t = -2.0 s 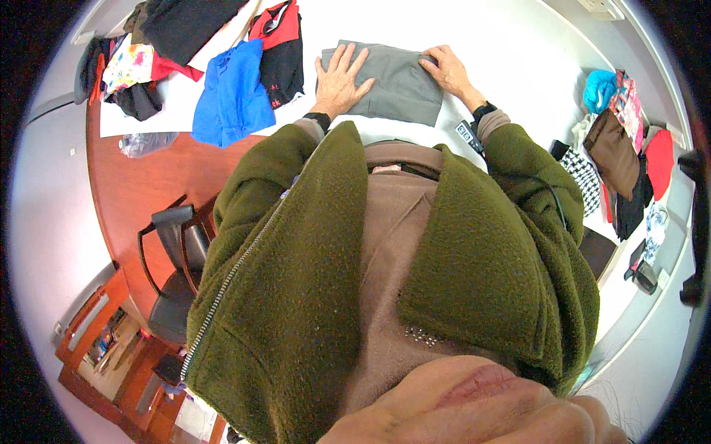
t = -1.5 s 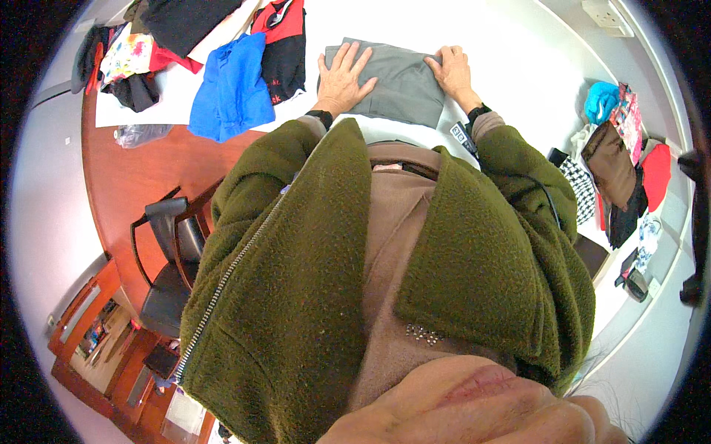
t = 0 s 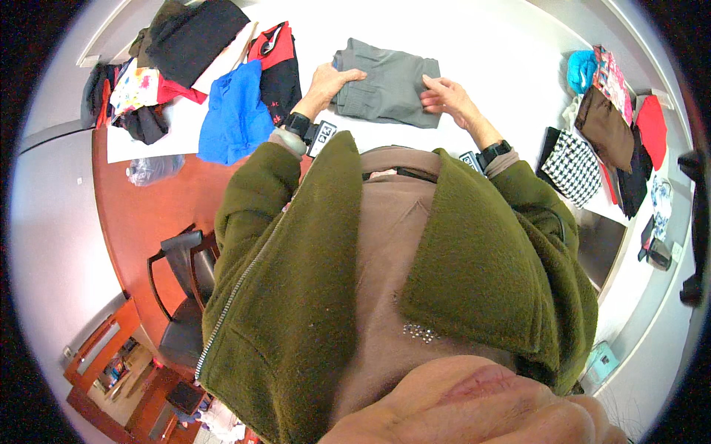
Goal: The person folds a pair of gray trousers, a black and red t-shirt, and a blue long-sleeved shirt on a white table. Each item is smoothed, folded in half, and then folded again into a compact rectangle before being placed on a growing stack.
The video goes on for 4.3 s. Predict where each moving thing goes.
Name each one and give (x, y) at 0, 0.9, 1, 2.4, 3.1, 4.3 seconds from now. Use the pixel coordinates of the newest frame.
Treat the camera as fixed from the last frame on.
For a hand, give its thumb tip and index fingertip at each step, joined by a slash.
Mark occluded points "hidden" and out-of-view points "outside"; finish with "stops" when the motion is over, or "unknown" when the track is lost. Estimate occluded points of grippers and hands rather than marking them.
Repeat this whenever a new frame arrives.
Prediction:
gray trousers: (386, 84) (457, 83) (460, 82) (447, 68) (444, 62) (438, 61)
left hand: (362, 76)/(355, 72) (416, 126)/(428, 120) (417, 125)/(426, 117) (417, 54)/(401, 47) (412, 44)/(409, 37) (410, 54)/(404, 39)
right hand: (426, 78)/(430, 84) (475, 88)/(470, 80) (475, 88)/(471, 79) (462, 77)/(459, 66) (455, 72)/(452, 59) (455, 71)/(452, 56)

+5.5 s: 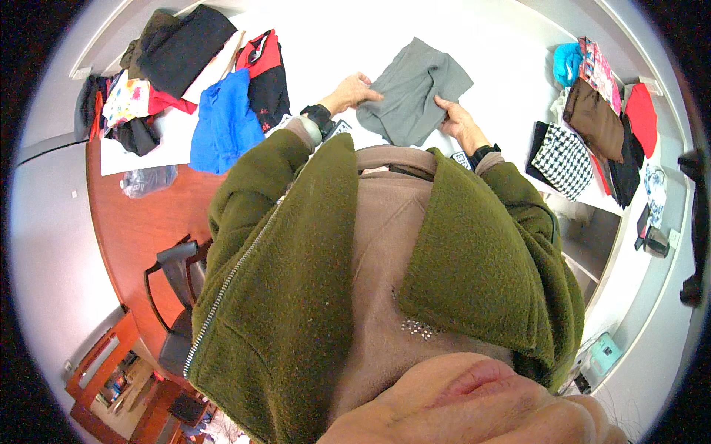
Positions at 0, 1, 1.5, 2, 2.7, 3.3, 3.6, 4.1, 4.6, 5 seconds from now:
gray trousers: (413, 92) (415, 93) (412, 94) (417, 94) (417, 94) (410, 101) (416, 108) (434, 131) (548, 136) (596, 169)
left hand: (383, 96)/(371, 83) (389, 106)/(381, 84) (385, 107)/(381, 92) (384, 103)/(385, 94) (388, 113)/(382, 106) (388, 119)/(366, 99) (389, 127)/(372, 109) (391, 127)/(394, 111) (488, 100)/(499, 87) (534, 157)/(559, 153)
right hand: (435, 92)/(432, 89) (429, 70)/(421, 59) (433, 65)/(424, 57) (437, 69)/(428, 64) (426, 75)/(425, 69) (422, 61)/(400, 52) (437, 75)/(424, 67) (461, 124)/(458, 110) (551, 160)/(560, 139) (595, 196)/(606, 181)

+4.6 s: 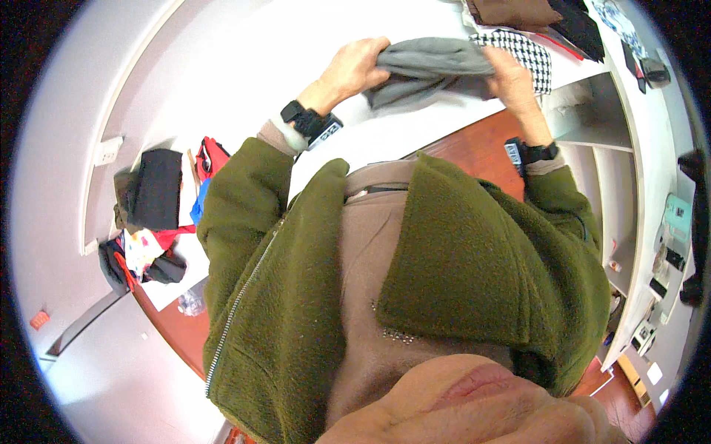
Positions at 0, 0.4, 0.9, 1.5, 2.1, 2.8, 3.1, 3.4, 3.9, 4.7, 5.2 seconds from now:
gray trousers: (431, 67) (531, 48) (510, 57) (503, 58) (457, 52) outside (395, 1) (390, 5) stops
black and red t-shirt: (211, 157) (211, 157) (211, 157) (211, 157) (211, 157) (211, 157) (211, 157) (222, 183) (250, 162) (268, 170) (289, 148)
stack of folded houndstooth and black clothes: (524, 53) (524, 53) (500, 96) (499, 97) (459, 89) (408, 34) (402, 38) (404, 45) stops
left hand: (386, 71)/(386, 52) (471, 83)/(488, 62) (367, 119)/(366, 106) (331, 158)/(328, 151) (326, 154)/(321, 150) (312, 168)/(308, 165) (276, 179)/(262, 174) (258, 192)/(246, 194) (272, 141)/(278, 138) (270, 149)/(284, 149) (298, 168)/(284, 151)
right hand: (492, 72)/(482, 47) (565, 72)/(562, 50) (544, 85)/(561, 74) (538, 61)/(538, 66) (496, 80)/(505, 78) (418, 13)/(433, 26) (410, 17)/(436, 34) (371, 73)/(368, 79) (312, 109)/(314, 117) (289, 141)/(282, 131) (324, 134)/(309, 121)

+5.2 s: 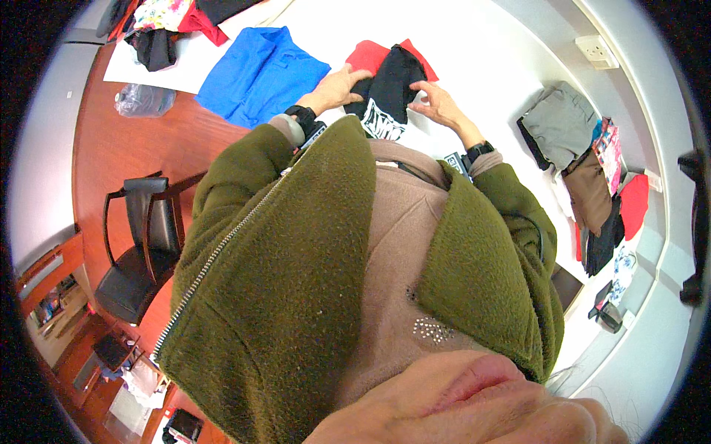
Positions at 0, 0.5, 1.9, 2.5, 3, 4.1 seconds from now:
black and red t-shirt: (390, 87) (405, 109) (414, 39) (385, 43) (383, 53) (392, 97)
left hand: (358, 101)/(366, 79) (364, 125)/(379, 109) outside (317, 78)/(316, 71) (314, 95)/(316, 88) (299, 86)/(285, 64)
right hand: (410, 108)/(411, 87) (414, 99)/(388, 68) (538, 106)/(539, 102) (474, 109)/(476, 104) (458, 109)/(456, 103) (460, 137)/(471, 118)

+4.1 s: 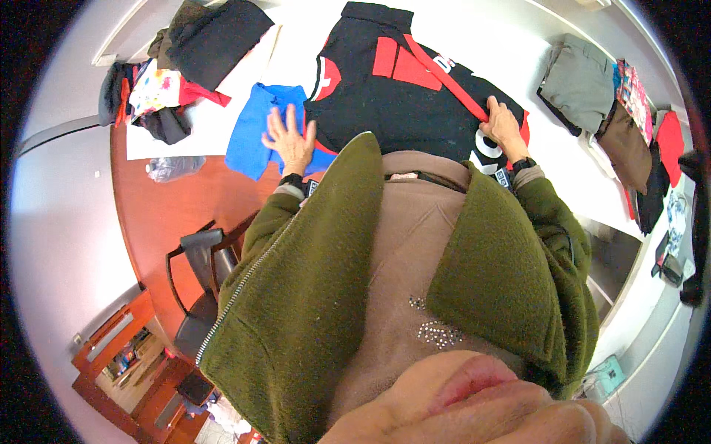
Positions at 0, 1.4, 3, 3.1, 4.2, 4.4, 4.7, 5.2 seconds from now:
black and red t-shirt: (405, 102) (412, 106) (411, 104) (412, 105) (412, 110) (412, 109) (414, 94) (413, 70)
blue long-sleeved shirt: (262, 131) (222, 57) stops
left hand: (313, 122)/(291, 106) (416, 56)/(421, 58) (324, 30)/(327, 25) (321, 35)/(326, 30) (361, 88)/(361, 61) (362, 84)/(358, 58) unknown
right hand: (484, 124)/(489, 101) (470, 121)/(469, 110) (527, 91)/(522, 82) (527, 97)/(521, 87) (484, 135)/(493, 113) (487, 129)/(494, 109) (493, 98)/(498, 79) (493, 78)/(502, 60)

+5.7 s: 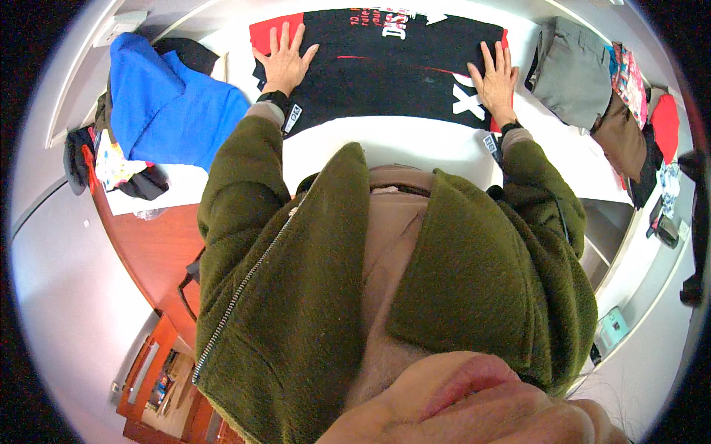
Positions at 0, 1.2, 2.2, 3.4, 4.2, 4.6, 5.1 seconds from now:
black and red t-shirt: (383, 65) (390, 105) (391, 79) (398, 83) (395, 78) (389, 79) (351, 74)
left hand: (315, 49)/(304, 25) (284, 136)/(287, 125) (314, 66)/(308, 49) (338, 47)/(334, 41) (389, 90)/(401, 68) unknown
right hand: (470, 67)/(483, 46) (493, 162)/(489, 155) (491, 89)/(517, 90) (511, 109)/(513, 111) (486, 111)/(500, 113) (483, 98)/(482, 91) (401, 74)/(405, 66)

